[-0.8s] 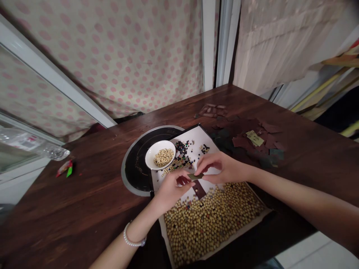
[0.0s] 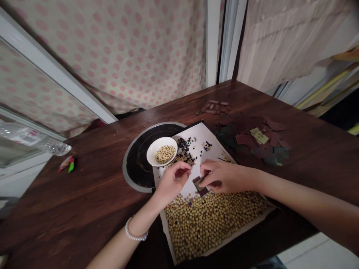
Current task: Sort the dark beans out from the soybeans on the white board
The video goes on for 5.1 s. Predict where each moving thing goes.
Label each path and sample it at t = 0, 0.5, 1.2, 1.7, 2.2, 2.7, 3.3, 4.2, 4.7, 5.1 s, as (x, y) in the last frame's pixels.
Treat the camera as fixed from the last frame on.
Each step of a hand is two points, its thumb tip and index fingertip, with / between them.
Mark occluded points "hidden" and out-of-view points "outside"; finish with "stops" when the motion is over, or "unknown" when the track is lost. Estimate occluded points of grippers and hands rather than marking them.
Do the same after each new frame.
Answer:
left hand: (192, 172)/(193, 170) (192, 174)/(195, 174) (194, 179)/(195, 182) (195, 179)/(195, 183) (194, 179)/(196, 182) (193, 179)/(194, 182) (198, 189)/(195, 187) (201, 189)/(201, 188) (199, 185)/(201, 188) (175, 162)/(176, 164)

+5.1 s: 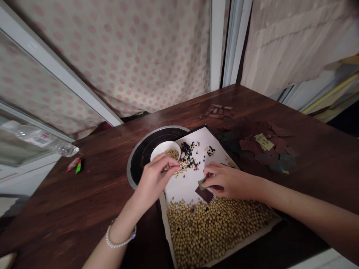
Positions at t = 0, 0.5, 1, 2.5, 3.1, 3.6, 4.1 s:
brown sandpaper piece with green backing: (204, 184) (203, 183) (203, 183) (212, 157) (211, 160) (209, 165) (202, 192)
left hand: (179, 167)/(180, 169) (182, 179)/(185, 179) (202, 204)/(205, 205) (194, 197)/(198, 203) (202, 195)/(202, 198) (202, 191)/(204, 193) (190, 174)/(195, 175)
right hand: (212, 187)/(207, 192) (213, 187)/(207, 192) (212, 186)/(206, 191) (218, 159)/(208, 156) (217, 163)/(209, 159) (214, 168)/(207, 163) (211, 194)/(202, 195)

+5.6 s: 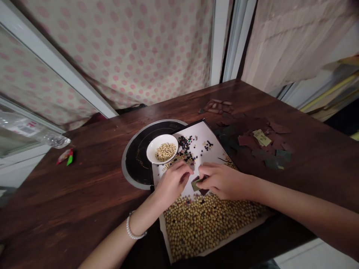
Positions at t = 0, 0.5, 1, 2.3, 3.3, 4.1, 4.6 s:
dark brown sandpaper rectangle: (203, 190) (203, 190) (198, 184) (198, 185) (201, 188) (199, 185) (200, 185)
left hand: (187, 174)/(194, 177) (189, 175)/(194, 178) (195, 179)/(198, 180) (191, 179)/(203, 179) (189, 179)/(203, 181) (190, 179)/(203, 181) (190, 177)/(202, 177)
right hand: (208, 187)/(201, 192) (207, 189)/(205, 196) (207, 188)/(204, 194) (208, 187)/(205, 194) (208, 186)/(212, 196) (209, 186)/(210, 196) (210, 181)/(201, 183)

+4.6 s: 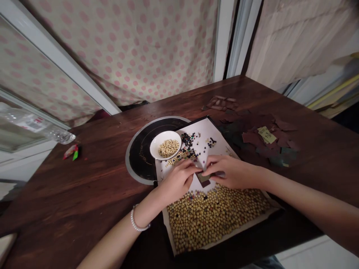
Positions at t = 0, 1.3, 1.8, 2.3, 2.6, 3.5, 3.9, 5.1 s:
brown sandpaper piece with green backing: (203, 176) (202, 163) (211, 149) (205, 160) (204, 162) (206, 164) (206, 165) (208, 166)
left hand: (192, 173)/(205, 173) (178, 188)/(180, 192) (168, 149)/(170, 148) (190, 191)/(191, 195) (187, 192)/(189, 197) (197, 176)/(198, 180) (198, 176)/(198, 179) (205, 179)/(209, 182)
right hand: (212, 177)/(204, 179) (208, 168)/(200, 163) (216, 153)/(209, 149) (212, 167)/(204, 161) (211, 169)/(204, 162) (211, 168)/(203, 165) (212, 169)/(203, 167) (209, 171)/(204, 170)

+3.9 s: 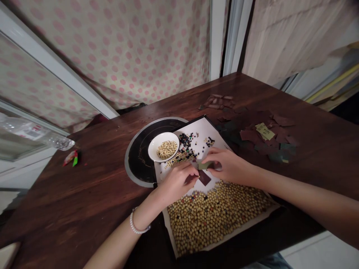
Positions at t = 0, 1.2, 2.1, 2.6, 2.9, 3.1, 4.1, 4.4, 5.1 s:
brown sandpaper piece with green backing: (205, 165) (207, 166) (206, 166) (206, 162) (206, 168) (205, 171) (204, 170) (203, 176) (203, 177)
left hand: (197, 177)/(198, 179) (204, 179)/(208, 182) (199, 175)/(201, 178) (193, 169)/(196, 172) (205, 188)/(203, 193) (210, 203)/(208, 198) (207, 199)/(204, 186) (206, 198)/(203, 185) (202, 198)/(204, 186)
right hand: (211, 169)/(203, 167) (209, 170)/(203, 170) (210, 170)/(204, 169) (212, 165)/(203, 162) (212, 171)/(203, 169) (212, 174)/(204, 174) (210, 173)/(201, 172) (211, 179)/(201, 179) (211, 182)/(205, 186)

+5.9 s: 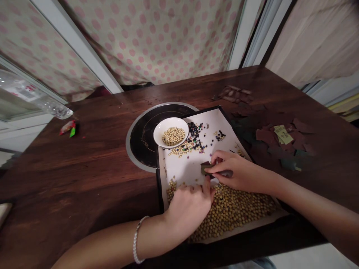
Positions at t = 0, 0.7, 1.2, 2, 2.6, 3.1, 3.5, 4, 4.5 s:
brown sandpaper piece with green backing: (209, 170) (210, 169) (208, 167) (209, 164) (209, 166) (210, 166) (214, 172) (215, 173) (218, 175)
left hand: (208, 191)/(206, 178) (208, 189)/(206, 175) (204, 189)/(206, 175) (201, 191)/(206, 173) (201, 190)/(205, 174) (201, 191)/(205, 173) (202, 191)/(205, 175) stops
right hand: (215, 175)/(206, 177) (215, 172)/(204, 170) (216, 173)/(207, 175) (216, 171)/(210, 174) (216, 171)/(208, 170) (215, 169)/(209, 173) (216, 173)/(211, 178) (213, 173)/(209, 179) (220, 175)/(221, 184)

